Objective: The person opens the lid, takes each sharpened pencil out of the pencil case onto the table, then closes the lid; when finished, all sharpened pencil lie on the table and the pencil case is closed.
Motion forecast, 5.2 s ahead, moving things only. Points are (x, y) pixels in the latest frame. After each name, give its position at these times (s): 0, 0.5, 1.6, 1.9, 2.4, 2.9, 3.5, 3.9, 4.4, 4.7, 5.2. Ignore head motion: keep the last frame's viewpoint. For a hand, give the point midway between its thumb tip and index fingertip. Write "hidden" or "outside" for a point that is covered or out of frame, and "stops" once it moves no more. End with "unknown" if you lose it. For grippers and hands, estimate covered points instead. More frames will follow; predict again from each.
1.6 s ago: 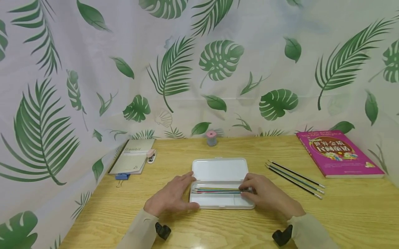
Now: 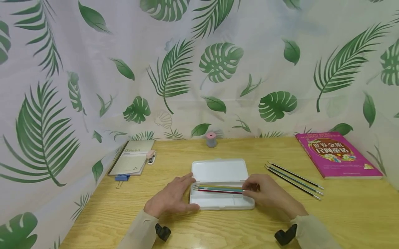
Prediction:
blue striped pencil: (227, 190) (246, 183) (291, 188) stops
right hand: (246, 187) (263, 184) (304, 192) (304, 193) (303, 191) (290, 184) (253, 180) (243, 185) stops

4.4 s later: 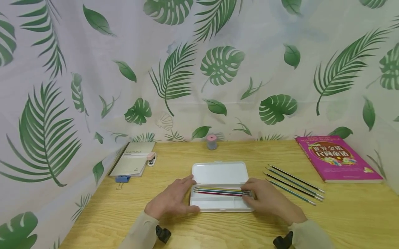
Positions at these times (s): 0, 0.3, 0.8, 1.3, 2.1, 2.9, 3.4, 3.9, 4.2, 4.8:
red striped pencil: (221, 194) (221, 194) (222, 195) (222, 196) (222, 196) (223, 194) (225, 192) (231, 190) (248, 188) (281, 191)
right hand: (243, 187) (243, 186) (244, 190) (244, 190) (245, 190) (246, 187) (247, 187) (255, 188) (271, 188) (301, 193)

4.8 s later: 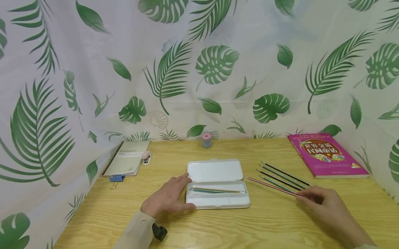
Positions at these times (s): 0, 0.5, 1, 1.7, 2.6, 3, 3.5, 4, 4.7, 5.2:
red striped pencil: (274, 187) (279, 188) (280, 189) stops
right hand: (293, 189) (299, 193) (300, 196) (294, 190) (252, 183) (241, 185) (238, 186) (239, 188) stops

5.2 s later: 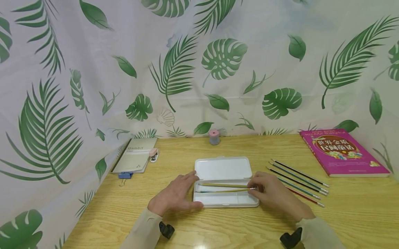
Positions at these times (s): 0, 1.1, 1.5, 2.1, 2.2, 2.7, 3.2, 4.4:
yellow striped pencil: (228, 186) (230, 188) (243, 187) (287, 189) (289, 191) (289, 192) (288, 193) (288, 196)
right hand: (250, 186) (256, 187) (268, 185) (306, 192) (309, 193) (310, 199) (309, 202) (249, 187)

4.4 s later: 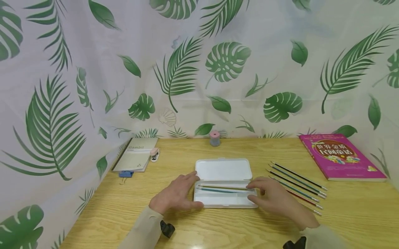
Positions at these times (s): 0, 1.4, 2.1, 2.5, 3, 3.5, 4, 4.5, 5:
yellow striped pencil: (226, 187) (225, 192) (229, 188) (231, 188) (239, 186) (260, 188) (289, 198) stops
right hand: (249, 188) (248, 188) (249, 186) (252, 187) (260, 187) (285, 192) (311, 203) (310, 210) (311, 210)

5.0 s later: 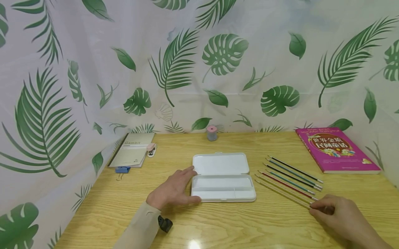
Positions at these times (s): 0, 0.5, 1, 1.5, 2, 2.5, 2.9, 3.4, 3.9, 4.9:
teal striped pencil: (223, 189) (223, 189) (223, 189) (223, 189) (223, 188) (222, 188) (222, 189) (222, 188) (224, 187) (232, 185)
right hand: (306, 202) (302, 196) (271, 187) (247, 182) (245, 184) (244, 183) (244, 185) (243, 185) (244, 183) (253, 184)

